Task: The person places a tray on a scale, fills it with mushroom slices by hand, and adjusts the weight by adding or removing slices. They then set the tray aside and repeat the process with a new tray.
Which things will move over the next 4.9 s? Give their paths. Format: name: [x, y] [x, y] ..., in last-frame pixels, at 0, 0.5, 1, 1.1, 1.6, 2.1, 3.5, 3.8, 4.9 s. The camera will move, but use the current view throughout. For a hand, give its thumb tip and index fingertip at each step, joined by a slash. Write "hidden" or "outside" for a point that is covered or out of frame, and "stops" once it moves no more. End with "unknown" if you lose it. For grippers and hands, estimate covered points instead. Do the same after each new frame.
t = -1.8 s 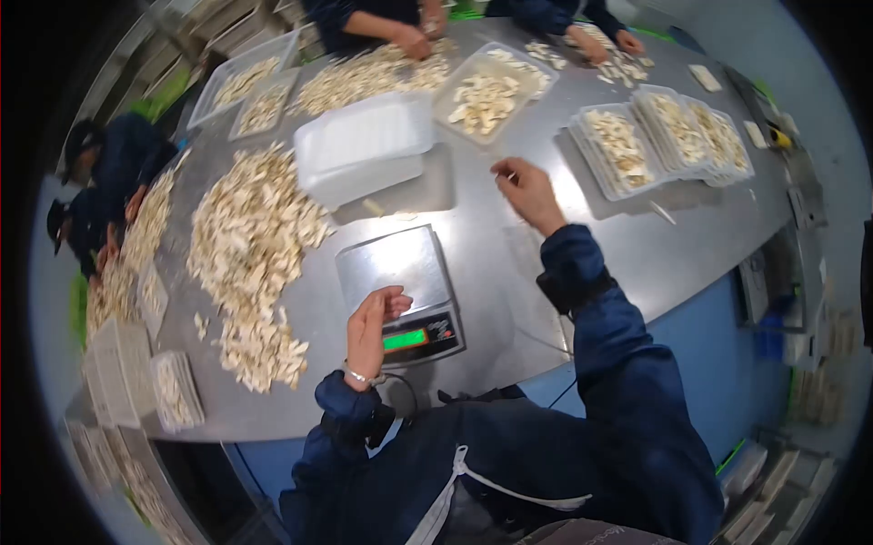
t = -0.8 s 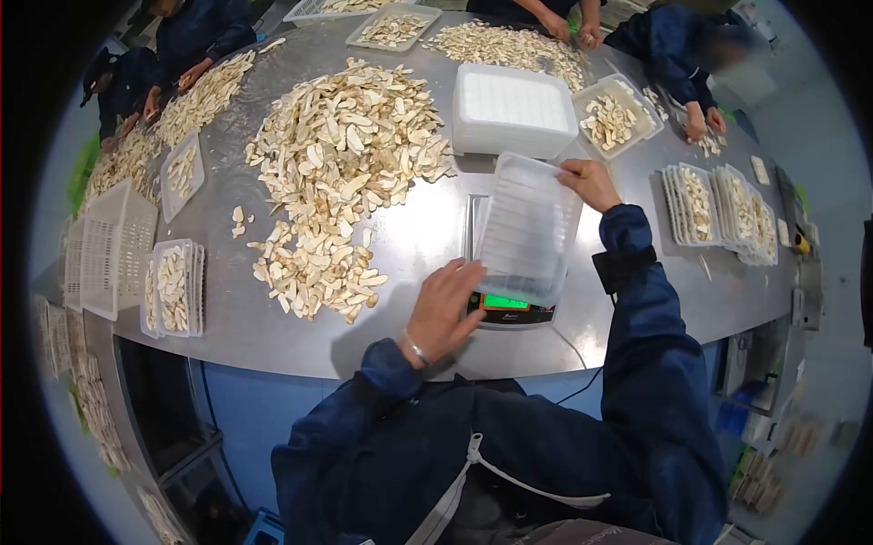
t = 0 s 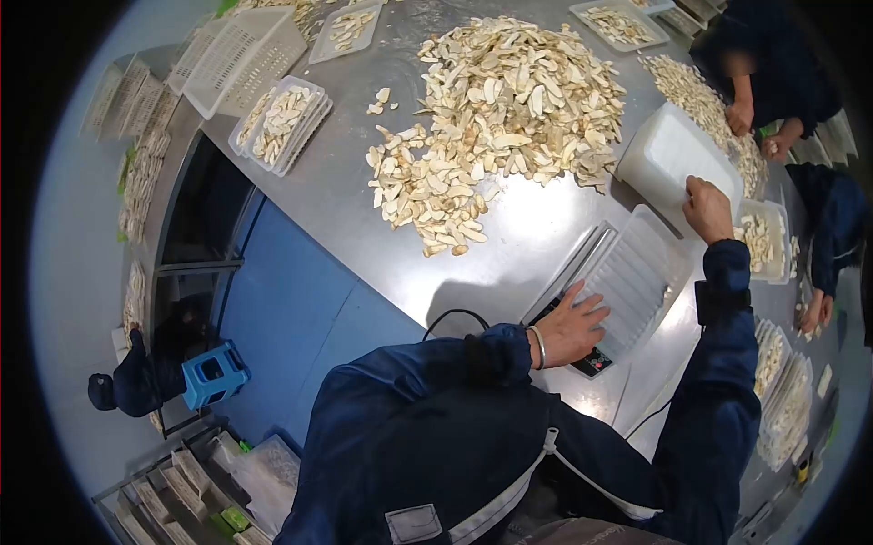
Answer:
clear ribbed plastic tray: [689, 161] [712, 165] [645, 279] [644, 280] [641, 288] stops
left hand: [587, 350]/[595, 335] [583, 346]/[593, 337] [585, 356]/[597, 344] [565, 341]/[577, 332] [386, 113]/[388, 106] [409, 107]/[412, 104] [506, 249]/[510, 237] [464, 260]/[470, 250] [238, 174]/[242, 172]
right hand: [693, 200]/[694, 194] [761, 186]/[763, 187] [638, 337]/[645, 335] [633, 334]/[641, 329] [639, 355]/[645, 343] [612, 373]/[616, 364] [610, 374]/[627, 361] [606, 357]/[623, 344] [515, 342]/[511, 331]

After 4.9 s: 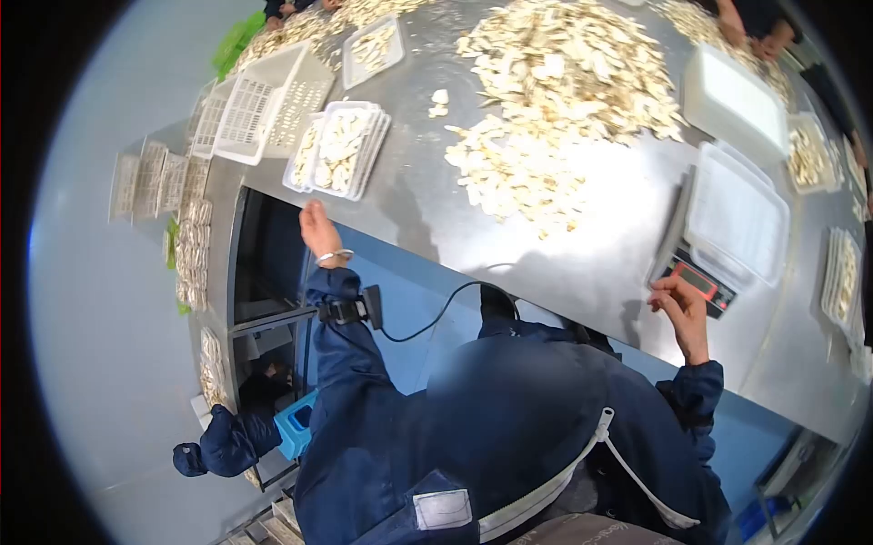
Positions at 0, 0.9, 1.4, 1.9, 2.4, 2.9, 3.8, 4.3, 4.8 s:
clear plastic tray: [306, 153] [309, 151] [343, 158] [355, 162] [383, 146] [737, 172] [803, 176] [761, 103] [760, 111]
stack of filled plastic trays: [346, 149] [354, 151] [403, 159] stops
portion of mushroom slices: [304, 153] [303, 149] [339, 156] [351, 160] [379, 146] [740, 173] [759, 222] [743, 220] [732, 203]
left hand: [313, 202]/[316, 200] [297, 161]/[304, 160] [327, 175]/[332, 172] [318, 175]/[320, 176] [321, 155]/[322, 154] [686, 146]/[681, 144] [729, 154]/[720, 154] [696, 206]/[687, 193] [674, 191]/[671, 184]
right hand: [662, 297]/[655, 288] [357, 155]/[385, 147] [412, 172]/[437, 157] [442, 195]/[451, 175] [492, 199]/[489, 188] [777, 222]/[776, 220] [825, 223]/[830, 222] [801, 124]/[799, 126] [782, 242]/[785, 234]

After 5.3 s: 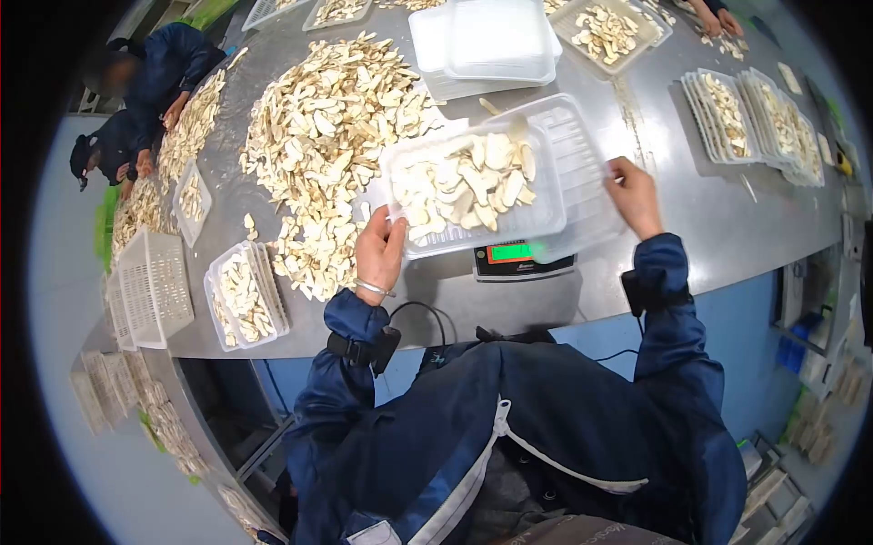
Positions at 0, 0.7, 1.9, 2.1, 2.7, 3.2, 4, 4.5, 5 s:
clear ribbed plastic tray: [562, 177] [600, 153] [518, 171] stops
clear ribbed plastic tray: [472, 185] [516, 175] stops
large handful of mushroom slices: hidden hidden [350, 233] [343, 194] [347, 194] [338, 215] [451, 131] [526, 166] [525, 164]
portion of mushroom slices: [464, 183] [501, 174] [501, 174] [501, 174] [501, 174] [501, 174] [501, 174] hidden hidden
left hand: [402, 220]/[401, 210] [451, 196]/[441, 189] [330, 262]/[280, 238] [315, 223]/[274, 208] [328, 223]/[297, 190] [323, 238]/[301, 202] [431, 172]/[408, 114] [490, 188]/[508, 150] [327, 223]/[309, 202]
right hand: [608, 179]/[610, 168] [654, 136]/[649, 121] [353, 259]/[378, 225] [343, 201]/[368, 164] [347, 197]/[345, 166] [329, 222]/[316, 196] [456, 154]/[455, 115] [593, 169]/[565, 151] [645, 221]/[629, 195]

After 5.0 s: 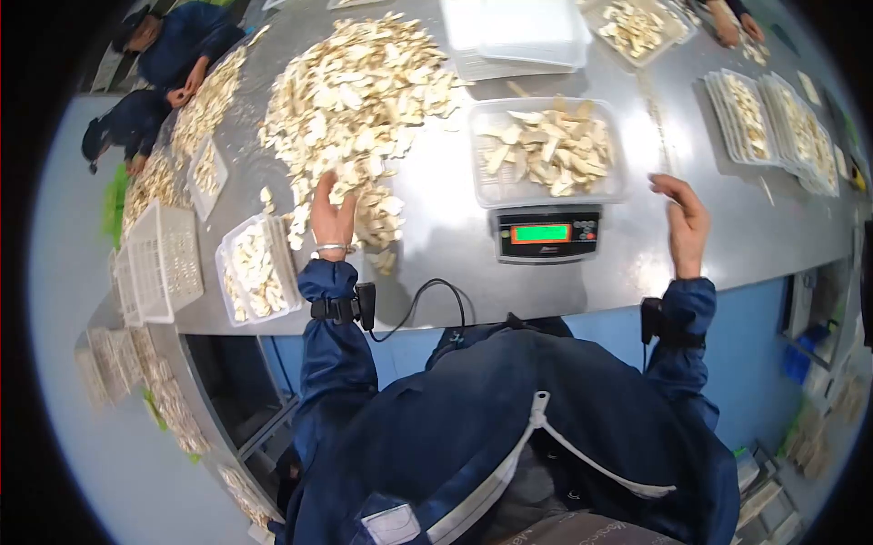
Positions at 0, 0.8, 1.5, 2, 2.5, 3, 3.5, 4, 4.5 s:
small handful of mushroom slices: [341, 188] [361, 208] [479, 113] [440, 116] [426, 137] [337, 188] hidden hidden hidden
left hand: [350, 194]/[332, 173] [375, 216]/[359, 195] [493, 110]/[489, 96] [431, 105]/[433, 92] [430, 131]/[423, 117] [348, 184]/[332, 172] [557, 128]/[553, 91] [516, 161]/[520, 147] [556, 102]/[558, 96]
right hand: [672, 209]/[658, 182] [655, 222]/[642, 203] [680, 219]/[669, 204] [685, 222]/[674, 207] [673, 215]/[660, 199] [671, 218]/[660, 203] [604, 174]/[606, 132] [610, 190]/[602, 167] [664, 212]/[660, 196]

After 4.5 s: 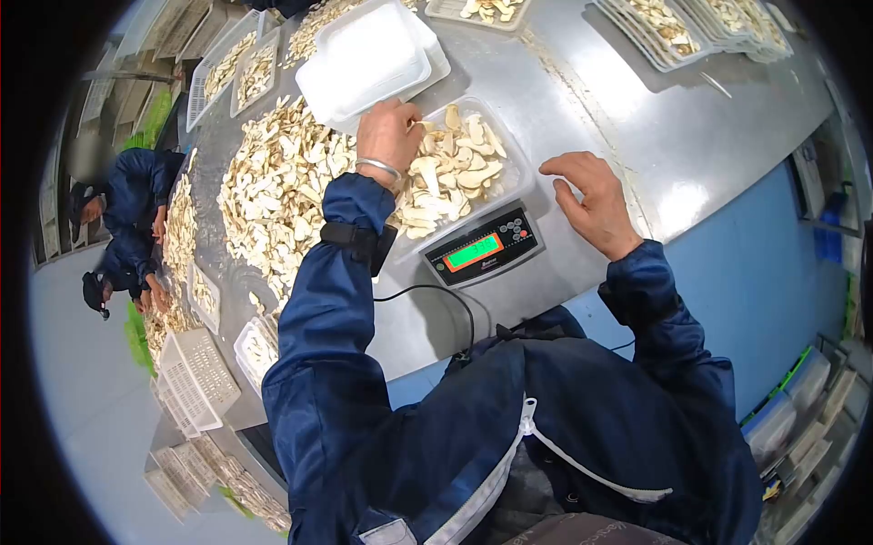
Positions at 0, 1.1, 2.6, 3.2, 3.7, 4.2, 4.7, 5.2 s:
left hand: [417, 128]/[417, 120] [333, 268]/[313, 248] [404, 193]/[394, 169] [371, 236]/[347, 221] [384, 218]/[354, 199] [425, 163]/[426, 155] [407, 134]/[400, 117] [358, 249]/[347, 236]
right hand: [566, 184]/[553, 171] [534, 198]/[521, 167] [484, 193]/[461, 165] [527, 144]/[520, 123] [515, 155]/[515, 142] [543, 152]/[538, 140] [558, 147]/[550, 137] [533, 151]/[525, 143]

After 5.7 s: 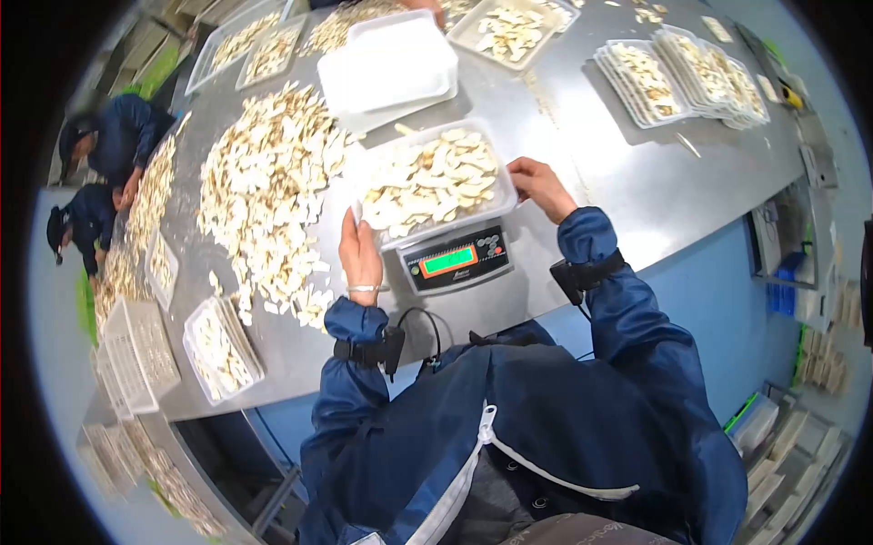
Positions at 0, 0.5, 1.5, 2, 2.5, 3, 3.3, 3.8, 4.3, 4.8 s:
clear ribbed plastic tray: [431, 184] [524, 151] [659, 70] stops
clear ribbed plastic tray: [431, 189] [522, 158] [656, 73] stops
clear plastic tray: [397, 60] [397, 60] [397, 60] [398, 59] [423, 144] [433, 187] [432, 186] [429, 190] stops
large handful of mushroom slices: [432, 181] [519, 148] [660, 70] stops
left hand: [361, 223]/[351, 208] [386, 193]/[387, 170] [500, 175]/[494, 167] [379, 257]/[400, 245] [350, 248]/[335, 222] [451, 266]/[449, 236] [451, 264]/[448, 247] stops
right hand: [507, 176]/[502, 178] [605, 189]/[602, 184] [644, 142]/[641, 137] [440, 67]/[454, 72] [487, 167]/[491, 162] [462, 84]/[456, 75] [417, 78]/[417, 78] [411, 78]/[408, 77] [411, 79]/[399, 76] [390, 39]/[393, 36]

